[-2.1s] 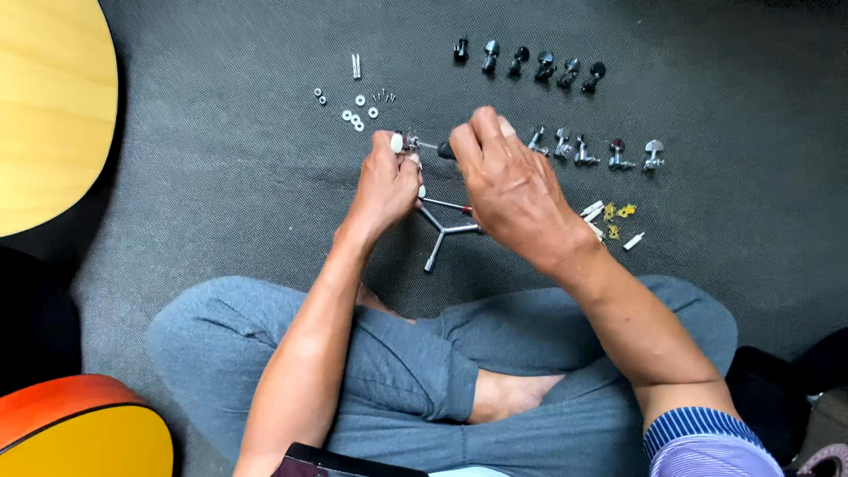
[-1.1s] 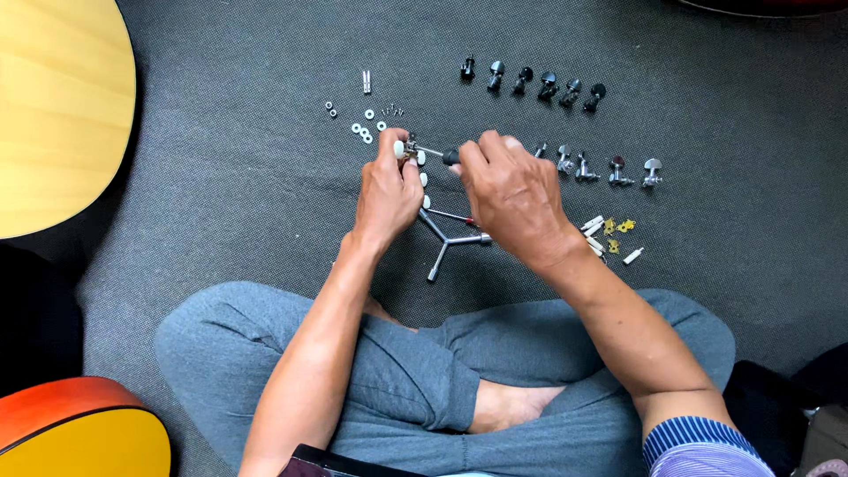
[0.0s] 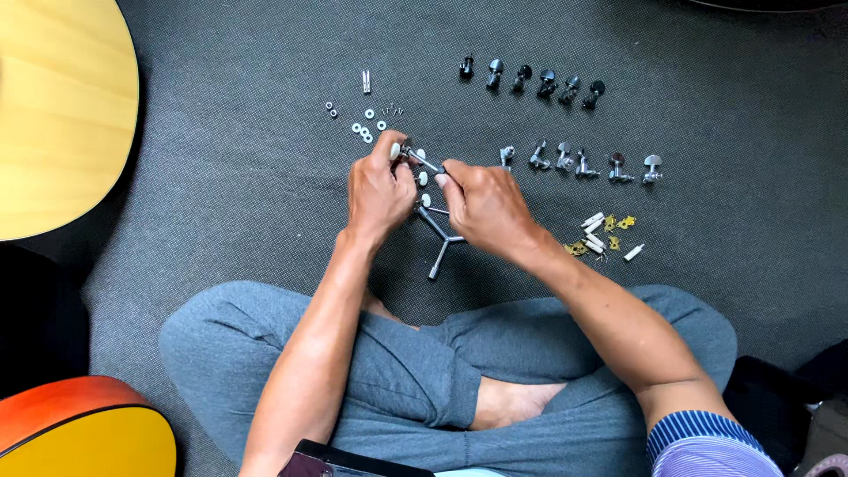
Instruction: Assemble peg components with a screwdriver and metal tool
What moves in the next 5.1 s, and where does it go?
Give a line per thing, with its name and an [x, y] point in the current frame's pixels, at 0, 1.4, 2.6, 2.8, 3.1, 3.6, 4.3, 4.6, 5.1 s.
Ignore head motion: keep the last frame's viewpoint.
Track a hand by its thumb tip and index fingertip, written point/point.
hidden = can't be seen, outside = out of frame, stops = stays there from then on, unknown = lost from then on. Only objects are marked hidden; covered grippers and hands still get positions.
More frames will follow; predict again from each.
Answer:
three-peg tuner plate with white buttons: [403, 152] [330, 140] [293, 109] [307, 105] [321, 105] [358, 115] [426, 152] [427, 158] [430, 163]
black-handled screwdriver: [447, 175] [456, 171] hidden hidden hidden [466, 189] stops
small metal tuner post: [368, 82] [368, 82] [364, 82] [366, 79] [366, 77] [401, 98] [438, 141] [437, 149] [439, 154]
left hand: [396, 161]/[408, 139] [325, 129]/[317, 113] [264, 100]/[284, 84] [305, 109]/[302, 89] [315, 115]/[317, 81] [355, 122]/[352, 91] [440, 166]/[429, 137] [446, 172]/[431, 150] [451, 175]/[440, 161]
right hand: [441, 177]/[449, 191] [455, 186]/[462, 175] [376, 86]/[371, 74] [370, 87]/[372, 74] [373, 84]/[372, 81] [411, 82]/[409, 79] [440, 148]/[427, 138] [435, 153]/[422, 147] [430, 162]/[426, 158]

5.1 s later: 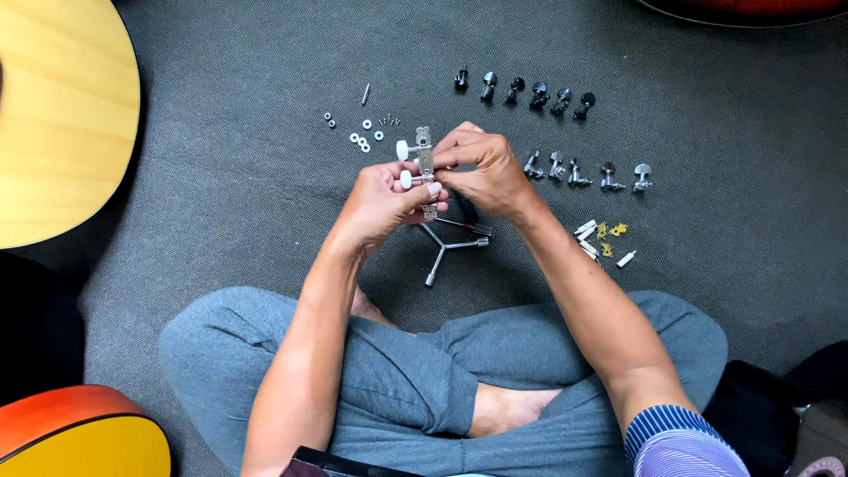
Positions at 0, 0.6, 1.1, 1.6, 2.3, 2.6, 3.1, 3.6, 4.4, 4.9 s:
three-peg tuner plate with white buttons: [425, 174] [423, 171] [232, 116] [260, 125] [371, 145] [434, 179] [442, 194] stops
small round metal gear: [327, 115] [327, 115] hidden hidden [392, 108] [442, 165] [437, 189] [435, 192] [436, 192] [440, 184]
left hand: [445, 186]/[435, 172] [441, 185]/[435, 169] [267, 121]/[261, 111] [282, 136]/[262, 132] [385, 157]/[379, 145] [449, 194]/[441, 184] [461, 216]/[454, 208] [456, 217]/[453, 208] [452, 216]/[451, 205] [447, 208]/[446, 199]
right hand: [425, 173]/[421, 169] [429, 176]/[420, 168] [354, 120]/[342, 122] [331, 124]/[336, 122] [399, 114]/[395, 114] [458, 169]/[445, 169] [454, 192]/[444, 193] [452, 191]/[441, 199] [448, 192]/[441, 201] [446, 191]/[437, 194]

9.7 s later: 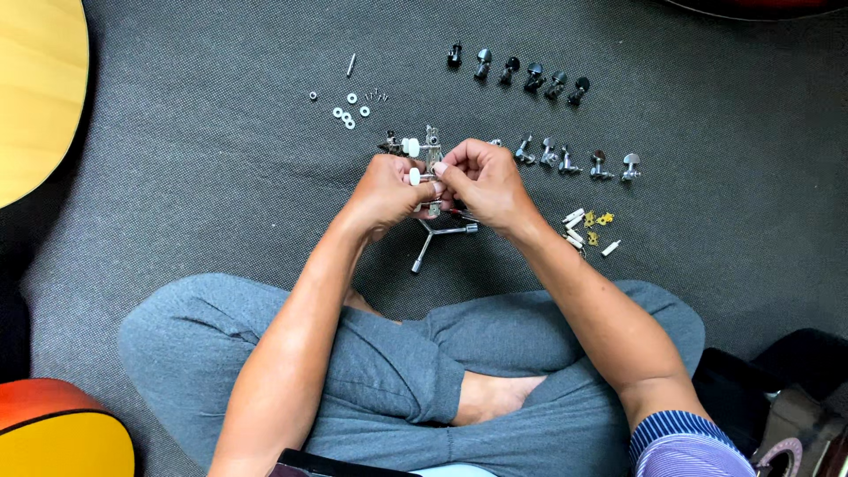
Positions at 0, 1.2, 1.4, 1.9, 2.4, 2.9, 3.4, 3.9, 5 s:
three-peg tuner plate with white buttons: [433, 171] [416, 158] [415, 158] [416, 161] [417, 161] [419, 162] [412, 151] [407, 145] [392, 128]
black-handled screwdriver: hidden [460, 144] [482, 132] [464, 161] [463, 163] [461, 166] [455, 166] [452, 166] [449, 157]
left hand: [448, 190]/[434, 171] [436, 174]/[418, 163] [435, 172]/[417, 161] [437, 173]/[418, 163] [439, 174]/[424, 166] [437, 174]/[429, 169] [426, 167]/[420, 157] [417, 155]/[406, 130] [399, 134]/[393, 120]
right hand: [437, 170]/[437, 172] [462, 169]/[466, 157] [494, 144]/[484, 128] [466, 161]/[464, 158] [464, 156]/[465, 159] [463, 162]/[465, 164] [458, 186]/[466, 172] [455, 170]/[459, 174] [462, 155]/[454, 151]

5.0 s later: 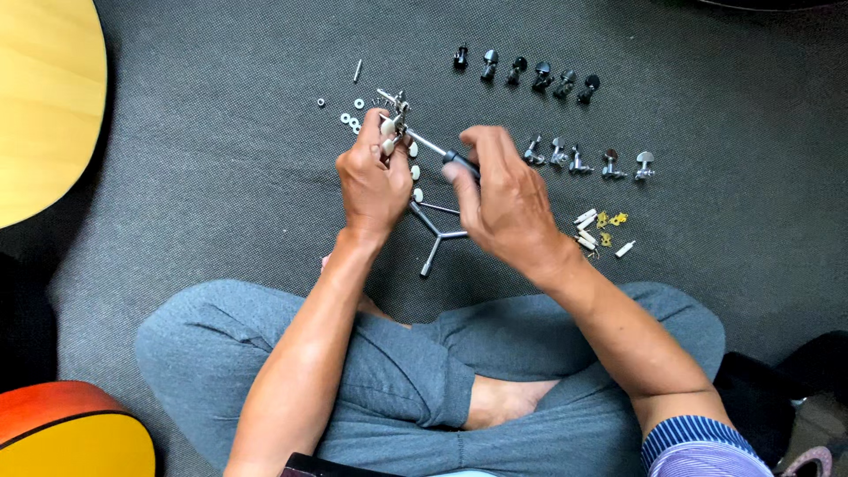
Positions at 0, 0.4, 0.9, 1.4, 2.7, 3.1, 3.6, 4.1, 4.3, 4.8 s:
three-peg tuner plate with white buttons: [396, 130] [386, 124] [380, 130] [377, 132] [376, 139] [376, 141] [379, 143] [383, 144] stops
black-handled screwdriver: [453, 158] [441, 161] [443, 163] [439, 167] [434, 173] stops
left hand: [404, 136]/[397, 122] [387, 124]/[378, 99] [391, 124]/[376, 103] [384, 125]/[365, 98] [384, 128]/[367, 96] [384, 126]/[369, 97] [385, 134]/[363, 99] [387, 133]/[368, 98] [385, 139]/[365, 106] [394, 138]/[378, 105]
right hand: [466, 156]/[458, 151] [460, 162]/[445, 156] [455, 158]/[447, 161] [442, 180]/[450, 158] [441, 167]/[430, 171] [450, 162]/[444, 201] [439, 180]/[431, 156] [439, 182]/[424, 161] [440, 179]/[417, 166] [445, 174]/[422, 174]

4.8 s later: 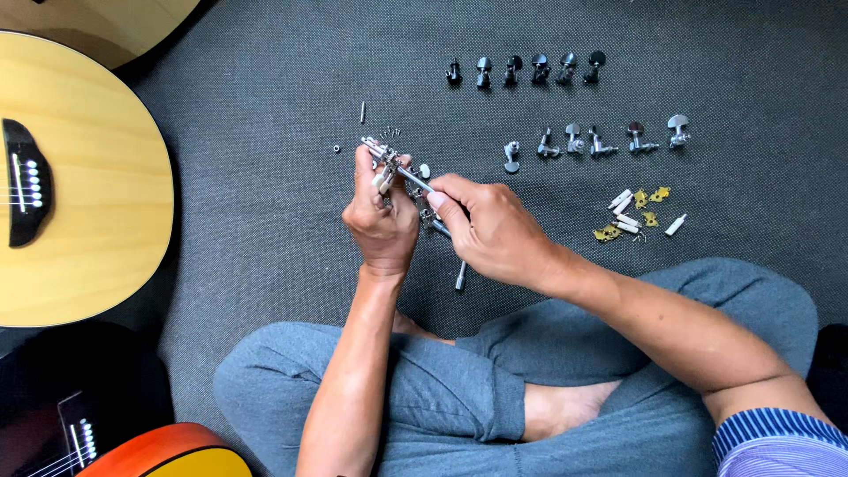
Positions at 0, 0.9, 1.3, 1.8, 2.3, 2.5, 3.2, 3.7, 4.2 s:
three-peg tuner plate with white buttons: [387, 175] [366, 177] [412, 165] [449, 178] [289, 189] [215, 181] [243, 179] [265, 172] [293, 171]
black-handled screwdriver: [437, 196] [465, 172] [485, 193] [485, 193] [485, 193] [485, 193] hidden hidden hidden
small metal tuner post: [362, 113] [362, 113] [362, 113] [362, 113] [362, 113] [362, 113] [363, 110] [340, 116] hidden
left hand: [393, 169]/[370, 145] [396, 161]/[388, 165] [419, 159]/[412, 160] [393, 173]/[381, 156] [299, 185]/[304, 169] [206, 175]/[204, 145] [217, 171]/[239, 142] [259, 161]/[267, 147] [286, 158]/[295, 153]
right hand: [440, 194]/[419, 198] [456, 200]/[460, 179] [449, 174]/[442, 167] [474, 129]/[472, 146] [395, 119]/[397, 128] [383, 124]/[381, 126] [361, 118]/[369, 109] [355, 120]/[348, 118] [302, 143]/[293, 148]

